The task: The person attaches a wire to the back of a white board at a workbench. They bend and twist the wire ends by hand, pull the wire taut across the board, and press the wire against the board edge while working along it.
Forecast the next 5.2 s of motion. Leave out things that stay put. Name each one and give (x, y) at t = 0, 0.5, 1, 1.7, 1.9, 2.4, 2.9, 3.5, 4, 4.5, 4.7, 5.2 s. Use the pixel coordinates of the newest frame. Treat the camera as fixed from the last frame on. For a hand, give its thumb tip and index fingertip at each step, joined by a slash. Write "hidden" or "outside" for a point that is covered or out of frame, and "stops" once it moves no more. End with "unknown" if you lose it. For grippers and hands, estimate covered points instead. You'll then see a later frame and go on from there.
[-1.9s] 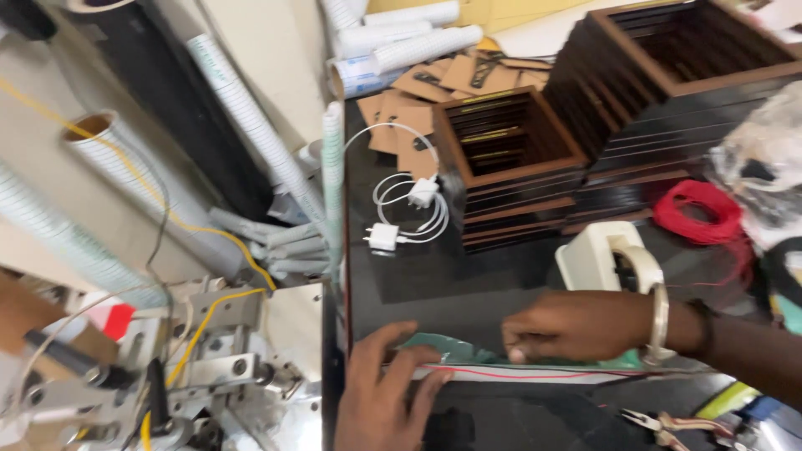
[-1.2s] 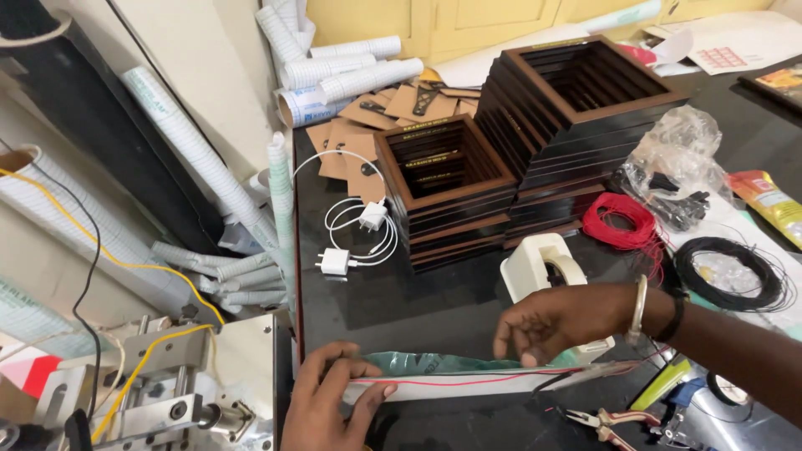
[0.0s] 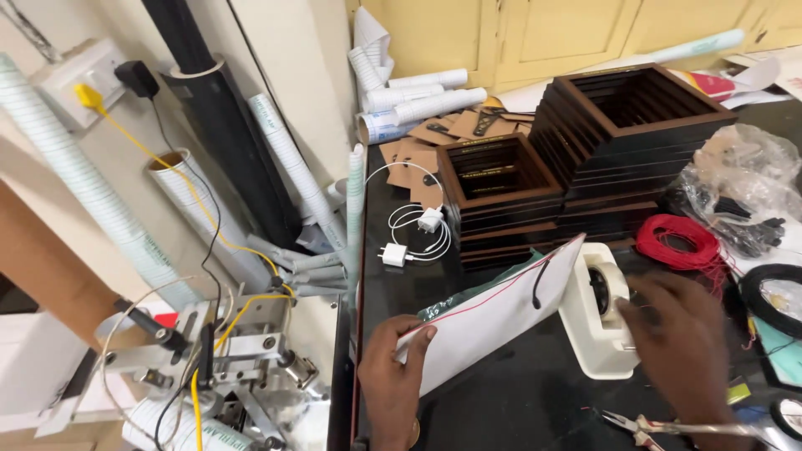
white board with green film: (486, 319) (469, 333) (483, 325) (483, 325) (489, 321) (486, 314) (479, 322) (472, 323) (457, 327) (454, 325) (456, 324) (465, 313)
thin red wire: (489, 297) (468, 306) (480, 302) (486, 295) (490, 295) (486, 293) (478, 304) (470, 318) (456, 324) (453, 322) (455, 322) (461, 316)
left hand: (430, 329)/(415, 325) (423, 342)/(409, 338) (441, 331)/(426, 324) (439, 328)/(429, 329) (438, 330)/(428, 327) (434, 329)/(421, 326) (432, 345)/(421, 344) (424, 362)/(414, 359) stops
right hand: (613, 309)/(625, 288) (507, 298)/(492, 281) (509, 295)/(496, 284) (519, 290)/(506, 280) (617, 269)/(614, 255) (639, 327)/(626, 327) (648, 374)/(636, 378) (479, 328)/(478, 328) (426, 340)/(422, 335) (422, 349)/(421, 342) (424, 350)/(410, 336) (465, 341)/(436, 310)

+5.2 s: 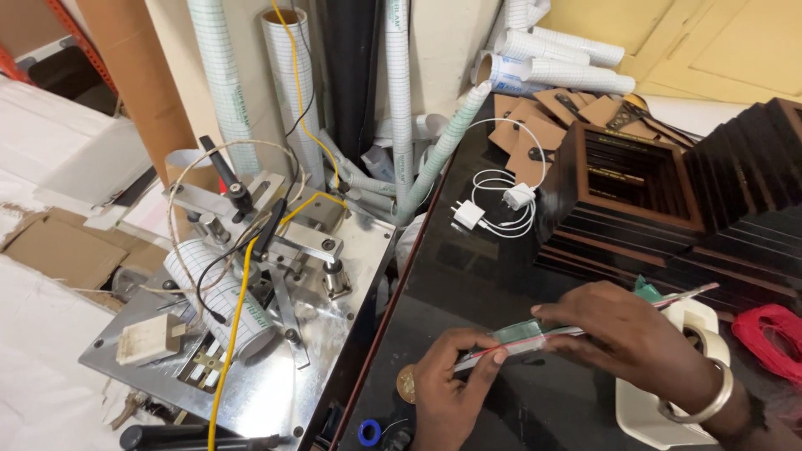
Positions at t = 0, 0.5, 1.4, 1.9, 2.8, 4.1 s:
white board with green film: (570, 330) (575, 328) (584, 327) (582, 328) (586, 332) (588, 355)
thin red wire: (564, 331) (550, 337) (544, 337) (541, 337) hidden (612, 335)
left hand: (501, 350)/(493, 344) (504, 354)/(491, 344) (535, 342)/(529, 331) (490, 350)/(489, 336) (544, 343)/(533, 327) (592, 336)/(573, 324)
right hand: (554, 356)/(538, 310) (566, 347)/(551, 330) (561, 351)/(552, 334) (561, 350)/(548, 332) (558, 347)/(550, 332) outside

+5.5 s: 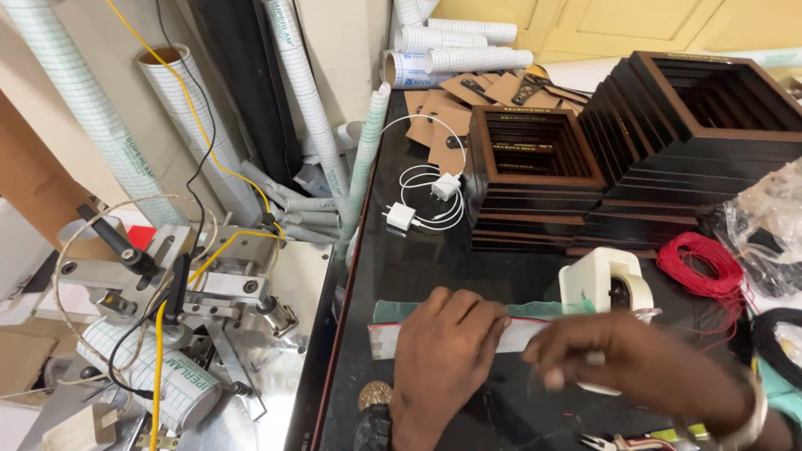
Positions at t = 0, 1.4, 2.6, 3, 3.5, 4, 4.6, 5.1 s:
white board with green film: (501, 331) (505, 332) (512, 332) (518, 333) stops
thin red wire: (516, 318) (512, 317) (525, 319) (531, 318) (534, 318) (534, 318) (519, 312) (522, 312)
left hand: (506, 320)/(498, 319) (512, 322)/(501, 315) (516, 326)/(504, 321) (508, 328)/(523, 301) (533, 325)/(521, 315) (524, 324)/(518, 317) (515, 319)/(503, 312) (515, 315)/(504, 313)
right hand: (548, 367)/(546, 367) (519, 321)/(526, 306) (574, 338)/(567, 313) (575, 339)/(567, 319) (575, 334)/(569, 317) (565, 335)/(559, 301) (537, 329)/(540, 312) (537, 323)/(543, 310)

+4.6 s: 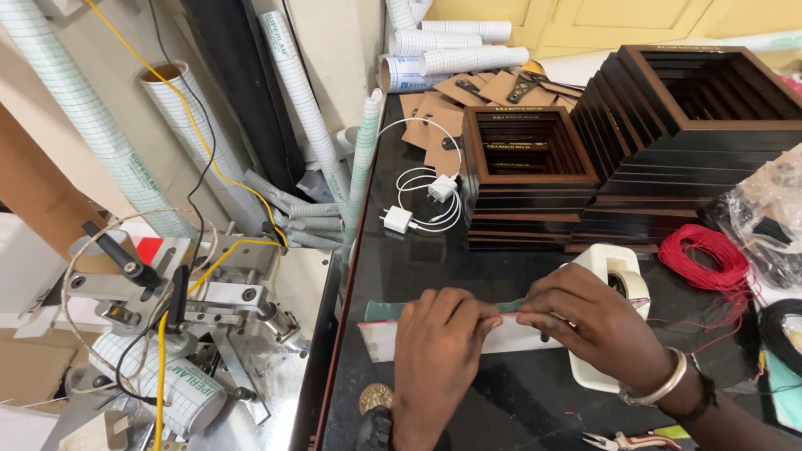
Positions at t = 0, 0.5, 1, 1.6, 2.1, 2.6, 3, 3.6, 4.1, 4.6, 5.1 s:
white board with green film: (504, 332) (508, 335) (504, 339) (482, 357) (465, 364) (470, 361) (467, 363) (471, 360) (479, 364) (471, 359) (472, 362)
thin red wire: (508, 313) (511, 313) (502, 320) (511, 327) (480, 332) (477, 332) (475, 333) (477, 333) (485, 338) (475, 333) (476, 335)
left hand: (502, 320)/(491, 314) (502, 317)/(492, 315) (498, 327)/(479, 333) (517, 352)/(508, 326) (552, 344)/(545, 339) (550, 341)/(543, 334) (575, 367)/(561, 329) (559, 345)/(555, 333) (561, 352)/(561, 318) (555, 347)/(572, 321) (548, 352)/(549, 345)
right hand: (526, 330)/(529, 313) (527, 324)/(532, 311) (520, 332)/(522, 319) (598, 376)/(603, 350) (574, 365)/(572, 352) (636, 367)/(644, 346) (634, 353)/(627, 358) (613, 401)/(601, 411) (606, 335)/(604, 335) (569, 342)/(564, 331) (584, 347)/(569, 322)

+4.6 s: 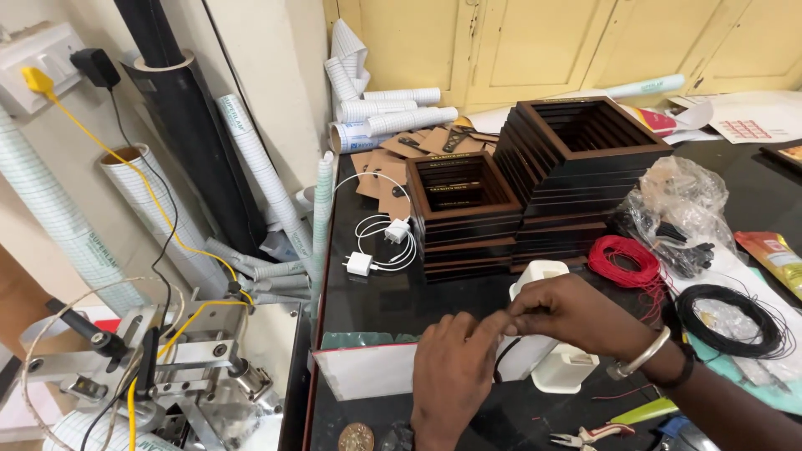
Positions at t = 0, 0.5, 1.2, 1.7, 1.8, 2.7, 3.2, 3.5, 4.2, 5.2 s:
left hand: (498, 336)/(505, 310) (495, 343)/(494, 336) (497, 348)/(495, 343) (510, 346)/(501, 333) (506, 345)/(501, 335) (501, 342)/(490, 344) (492, 345)/(490, 340) (510, 343)/(498, 342) (498, 351)/(484, 350) (346, 355)/(336, 351)
right hand: (511, 332)/(507, 325) (524, 334)/(511, 317) (535, 350)/(525, 326) (532, 354)/(524, 330) (532, 353)/(524, 331) (532, 347)/(528, 330) (513, 348)/(519, 337) (515, 358)/(512, 335) (575, 353)/(563, 328) (560, 347)/(561, 348)

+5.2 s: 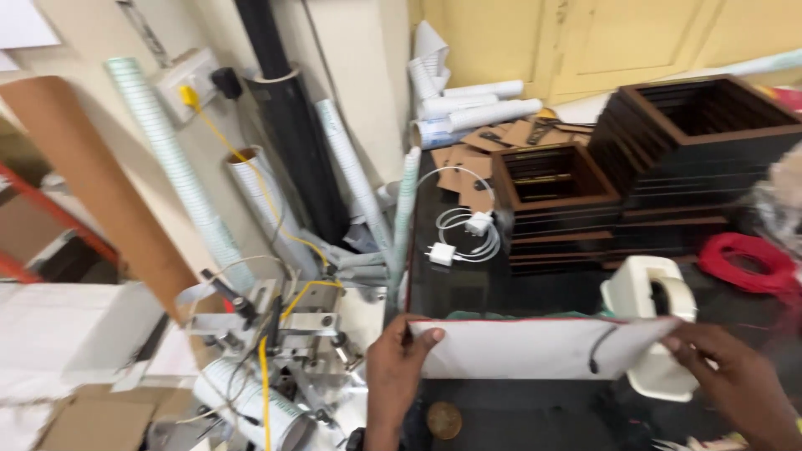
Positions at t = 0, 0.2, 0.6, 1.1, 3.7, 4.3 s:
white board with green film: (533, 348) (520, 342) (509, 340) (508, 342) (522, 328) (504, 336)
thin red wire: (533, 319) (523, 309) (517, 310) (516, 312) (518, 306) (483, 320)
left hand: (442, 329)/(430, 325) (440, 328)/(431, 319) (433, 324)/(422, 314) (431, 328)/(422, 320) (454, 319)/(436, 309) (456, 323)/(428, 301)
right hand: (663, 352)/(664, 354) (697, 357)/(698, 355) (675, 327)/(663, 342) (728, 386)/(708, 385) unknown

